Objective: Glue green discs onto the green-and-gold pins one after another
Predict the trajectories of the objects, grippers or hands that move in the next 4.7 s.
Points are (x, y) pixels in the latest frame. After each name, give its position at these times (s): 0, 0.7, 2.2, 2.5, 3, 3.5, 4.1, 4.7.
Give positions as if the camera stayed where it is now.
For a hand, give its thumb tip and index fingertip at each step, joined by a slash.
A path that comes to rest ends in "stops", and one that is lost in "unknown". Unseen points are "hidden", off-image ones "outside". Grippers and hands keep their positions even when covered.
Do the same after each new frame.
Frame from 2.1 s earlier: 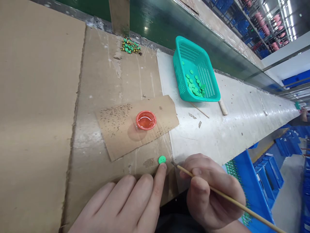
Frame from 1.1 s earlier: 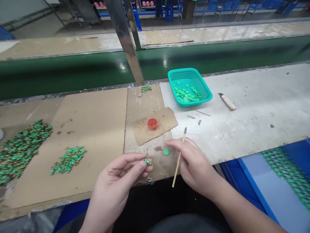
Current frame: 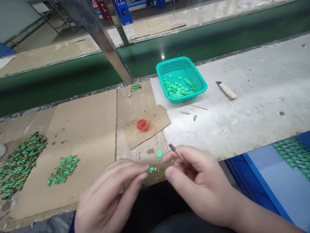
wooden glue applicator stick: (180, 157) (179, 151) (195, 137) (190, 139) (174, 137) (169, 135) (170, 133) (172, 139)
green-and-gold pin: (153, 170) (146, 171) (160, 153) (161, 153) (162, 154) (162, 155) (162, 154) (162, 159)
left hand: (139, 174)/(146, 172) (140, 169)/(141, 169) (155, 157)/(159, 155) (156, 157)/(159, 155) (157, 156)/(161, 157) (157, 156)/(160, 156) (157, 157)/(160, 156) (155, 162)/(161, 160)
right hand: (167, 167)/(165, 170) (169, 149)/(159, 174) (182, 142)/(177, 146) (175, 149)/(172, 153) (165, 152)/(163, 159) (163, 152)/(166, 162) (164, 150)/(168, 159) (163, 154)/(166, 163)

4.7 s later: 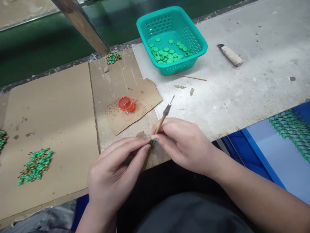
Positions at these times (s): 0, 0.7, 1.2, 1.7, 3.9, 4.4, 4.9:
wooden glue applicator stick: (164, 116) (145, 132) (203, 101) (242, 111) (155, 84) (179, 71) (175, 71)
green disc: (153, 142) (146, 157) (139, 174) (169, 142) (229, 81) stops
green-and-gold pin: (151, 142) (140, 155) (128, 171) (168, 139) (235, 77) stops
handful of green discs: hidden hidden hidden hidden (172, 94) (173, 103) (173, 103)
small stained cardboard piece: (133, 106) (133, 106) (133, 106) (133, 106) (133, 106) (129, 106) (123, 117)
small red glue cup: (126, 104) (126, 104) (126, 104) (126, 104) (126, 104) (124, 105) (117, 115)
left hand: (146, 147)/(151, 144) (146, 147)/(152, 145) (117, 179)/(125, 168) (178, 137)/(170, 138) unknown
right hand: (153, 136)/(158, 146) (151, 139)/(152, 150) (177, 119)/(180, 123) (221, 116)/(210, 122) (162, 100)/(165, 93) (188, 83)/(174, 88) (183, 84)/(169, 87)

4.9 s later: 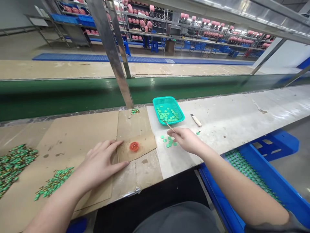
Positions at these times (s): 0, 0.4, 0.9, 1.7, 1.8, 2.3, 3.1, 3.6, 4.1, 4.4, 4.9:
wooden glue applicator stick: (170, 127) (162, 133) (148, 162) (168, 153) (166, 147) (153, 137) (146, 143) (150, 169) (156, 173) (155, 173) (152, 145)
left hand: (127, 158)/(122, 142) (122, 160)/(116, 142) (107, 182)/(108, 173) (139, 171)/(142, 170) (137, 174)/(141, 170) (137, 183)/(143, 177) (139, 182)/(142, 177) (138, 184)/(142, 178) (137, 187)/(143, 183) (137, 187)/(143, 182) (138, 182)/(142, 175)
right hand: (174, 134)/(167, 134) (162, 138)/(164, 139) (154, 164)/(152, 168) (161, 149)/(154, 144) (160, 145)/(152, 144) (139, 143)/(136, 144) (134, 146)/(132, 151) (144, 167)/(139, 167) (145, 170)/(141, 174) (145, 171)/(141, 174) (138, 149)/(136, 152)

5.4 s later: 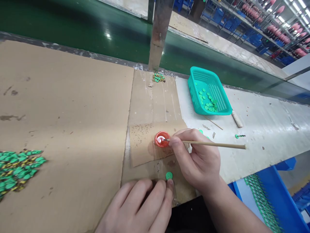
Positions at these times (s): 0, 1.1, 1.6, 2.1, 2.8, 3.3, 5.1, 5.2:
wooden glue applicator stick: (203, 143) (206, 149) (224, 161) (218, 213) (220, 210) (237, 206) (214, 211) outside
left hand: (161, 192)/(169, 187) (162, 191)/(169, 188) (163, 195)/(170, 187) (163, 203)/(171, 195) (163, 201)/(173, 189) (169, 199)/(176, 192) unknown
right hand: (172, 139)/(172, 149) (173, 140)/(172, 151) (178, 147)/(178, 157) (190, 189)/(186, 199) (190, 185)/(186, 198) (200, 181)/(197, 174) (197, 200)/(195, 202) (214, 220)/(212, 222)

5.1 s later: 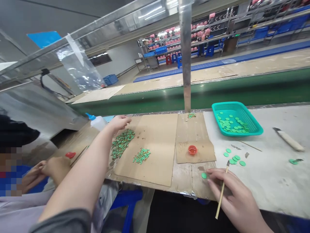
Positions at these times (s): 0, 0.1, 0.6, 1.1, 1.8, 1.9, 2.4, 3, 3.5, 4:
wooden glue applicator stick: (222, 190) (229, 198) (249, 231) (240, 218) (239, 157) (242, 161) (249, 161) (267, 179) (226, 157) (218, 153)
green-and-gold pin: hidden hidden (213, 189) (209, 198) (206, 170) (206, 170) (206, 170) (208, 171) (211, 171) (211, 172)
right hand: (210, 180)/(209, 180) (213, 183)/(211, 182) (216, 194)/(214, 207) (210, 203)/(218, 218) (232, 166)/(234, 157) (234, 166)/(232, 158) (239, 165)/(236, 163) (241, 179)/(236, 179) (216, 168)/(214, 173) (213, 167)/(213, 175)

